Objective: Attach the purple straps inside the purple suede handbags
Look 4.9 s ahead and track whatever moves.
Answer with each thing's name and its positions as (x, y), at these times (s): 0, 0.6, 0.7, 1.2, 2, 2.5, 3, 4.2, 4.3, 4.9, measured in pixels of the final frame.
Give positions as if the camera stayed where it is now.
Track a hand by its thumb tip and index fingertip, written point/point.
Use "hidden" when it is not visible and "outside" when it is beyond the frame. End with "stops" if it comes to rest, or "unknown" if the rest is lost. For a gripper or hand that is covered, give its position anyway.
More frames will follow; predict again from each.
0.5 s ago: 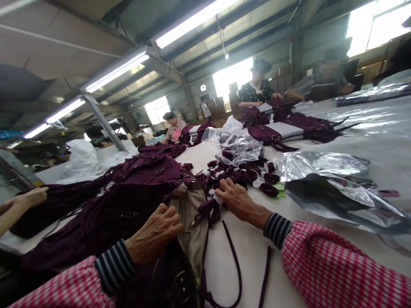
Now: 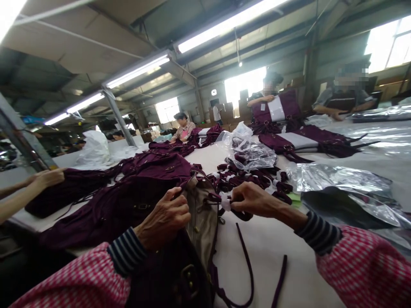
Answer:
purple suede handbag: (161, 252) (161, 245) (159, 244) (161, 238) (164, 231) (187, 235) (192, 223) (181, 221) (182, 218) (184, 215)
bundled purple strap with white wrap: (232, 204) (213, 172) (212, 193) hidden hidden hidden hidden hidden hidden hidden
bundled purple strap with white wrap: (277, 193) (277, 193) (277, 193) (277, 193) (277, 193) (277, 193) (277, 193) (270, 187) (263, 187) (283, 186)
left hand: (184, 215)/(184, 225) (167, 217)/(174, 221) (165, 212)/(169, 218) (175, 205)/(168, 214) (197, 214)/(192, 223) (211, 229)/(224, 227) (217, 227)/(226, 228) (214, 223)/(224, 223) (213, 223)/(226, 219) (219, 232)/(226, 223)
right hand: (232, 205)/(236, 209) (212, 176)/(214, 179) (212, 196)/(211, 191) (181, 239)/(184, 233) (214, 209)/(208, 196) (246, 219)/(239, 218) (244, 222)/(237, 220) (274, 196)/(273, 197) (261, 193)/(264, 193) (287, 206)/(287, 209)

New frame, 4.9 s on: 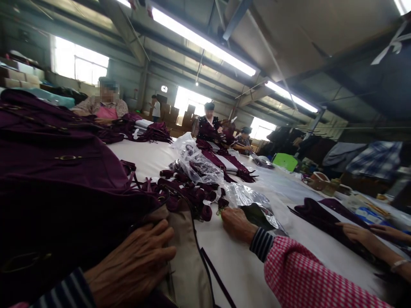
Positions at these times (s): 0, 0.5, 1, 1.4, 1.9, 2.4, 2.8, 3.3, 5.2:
purple suede handbag: (96, 252) (94, 261) (95, 273) (99, 270) (98, 276) (101, 285) (99, 291) (94, 286) (117, 269)
small light green tag: hidden (225, 214) (186, 239) hidden hidden hidden hidden hidden hidden
left hand: (162, 267)/(175, 250) (159, 264)/(174, 248) (159, 262)/(161, 269) (167, 255)/(164, 268) (160, 258)/(160, 264) (170, 269)/(164, 275) outside (167, 304)/(162, 296) (148, 190)/(149, 184)
right hand: (226, 220)/(224, 223) (234, 217)/(232, 218) (194, 236)/(195, 239) (165, 250)/(170, 253) (189, 244)/(182, 238) (177, 271)/(174, 274) (172, 249)/(172, 249) (182, 225)/(180, 226) (193, 236)/(191, 234)

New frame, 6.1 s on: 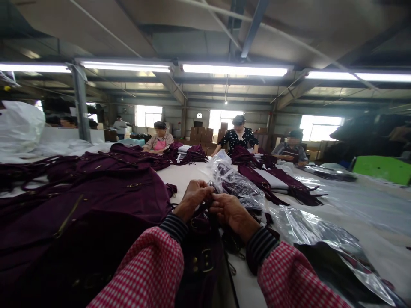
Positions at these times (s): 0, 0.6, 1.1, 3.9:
purple suede handbag: (164, 261) (165, 266) (167, 273) outside
right hand: (212, 196)/(214, 198) (214, 204)/(213, 206) (243, 280)/(244, 292) (260, 307)/outside

